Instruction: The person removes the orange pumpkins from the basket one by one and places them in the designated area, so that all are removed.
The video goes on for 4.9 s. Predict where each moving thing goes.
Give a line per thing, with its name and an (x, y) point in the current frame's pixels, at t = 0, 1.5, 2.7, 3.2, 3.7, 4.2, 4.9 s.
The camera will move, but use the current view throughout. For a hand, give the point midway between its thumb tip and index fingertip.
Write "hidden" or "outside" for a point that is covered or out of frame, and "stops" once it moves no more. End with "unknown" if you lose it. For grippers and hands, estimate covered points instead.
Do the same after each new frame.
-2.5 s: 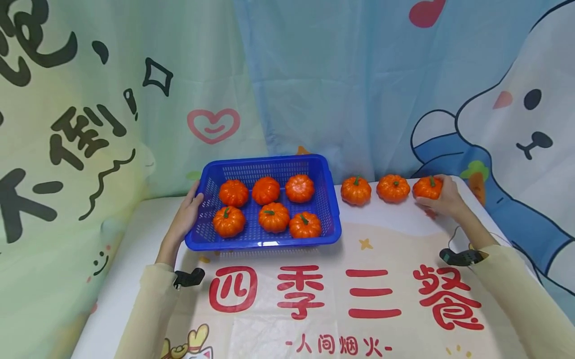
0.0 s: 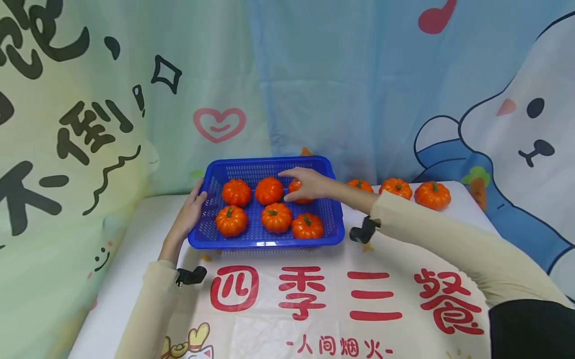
small orange pumpkin: (269, 191) (343, 188) (400, 201) (399, 201) (401, 200) (403, 198) (406, 198)
right hand: (289, 187) (350, 185) (408, 200) (406, 199) (404, 198) (412, 196) (410, 192)

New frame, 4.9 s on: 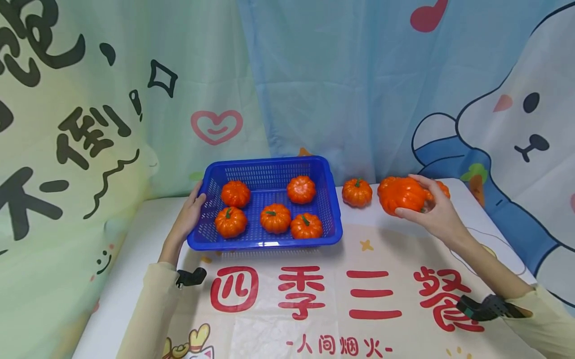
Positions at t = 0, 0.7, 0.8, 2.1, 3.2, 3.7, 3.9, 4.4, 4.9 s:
small orange pumpkin: (403, 196) (402, 196) (403, 197) (407, 197) (375, 208) (361, 216) (362, 219) (362, 219) (357, 216)
right hand: (408, 190) (407, 191) (407, 190) (409, 192) (383, 207) (370, 216) (368, 219) (369, 219) (367, 228)

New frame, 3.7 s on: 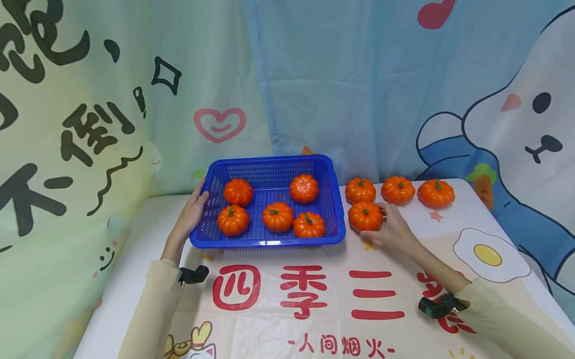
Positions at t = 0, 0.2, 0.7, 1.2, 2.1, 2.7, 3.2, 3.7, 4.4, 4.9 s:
small orange pumpkin: (238, 193) (238, 193) (238, 193) (238, 193) (238, 193) (237, 193) (236, 192) (281, 189) (391, 226) (424, 203)
right hand: (373, 216) (372, 219) (372, 219) (371, 228) (270, 196) (240, 186) (241, 186) (284, 189) (398, 220) (431, 198)

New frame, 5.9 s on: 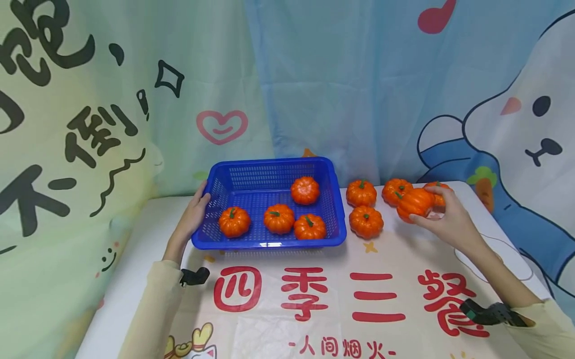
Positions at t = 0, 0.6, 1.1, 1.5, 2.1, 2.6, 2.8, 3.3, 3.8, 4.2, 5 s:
small orange pumpkin: (416, 204) (414, 209) (417, 209) (418, 209) (418, 205) (418, 210) (417, 210) (417, 212) (408, 220) stops
right hand: (422, 200) (419, 203) (426, 206) (421, 205) (422, 203) (419, 206) (418, 206) (419, 210) (410, 217) (410, 216) (379, 211)

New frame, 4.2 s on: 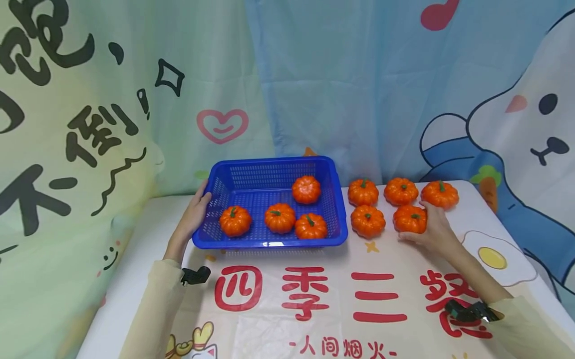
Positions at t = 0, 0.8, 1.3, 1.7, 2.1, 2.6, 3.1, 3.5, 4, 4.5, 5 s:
small orange pumpkin: (306, 189) (306, 189) (306, 189) (304, 191) (304, 191) (302, 186) (340, 203) (410, 207) (430, 207) (429, 204) (433, 200)
right hand: (412, 216) (380, 211) (315, 190) (305, 186) (307, 188) (305, 183) (344, 199) (416, 205) (432, 203) (431, 201) (436, 197)

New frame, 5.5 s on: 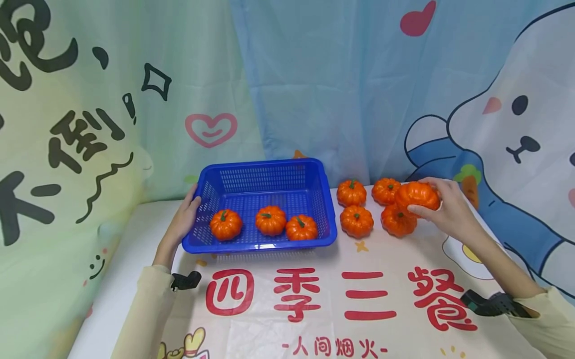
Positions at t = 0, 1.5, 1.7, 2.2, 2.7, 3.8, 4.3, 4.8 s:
small orange pumpkin: (417, 197) (414, 196) (414, 196) (420, 197) (445, 205) (437, 221) stops
right hand: (418, 195) (416, 194) (419, 192) (426, 193) (448, 202) (440, 219) (443, 218) (460, 203)

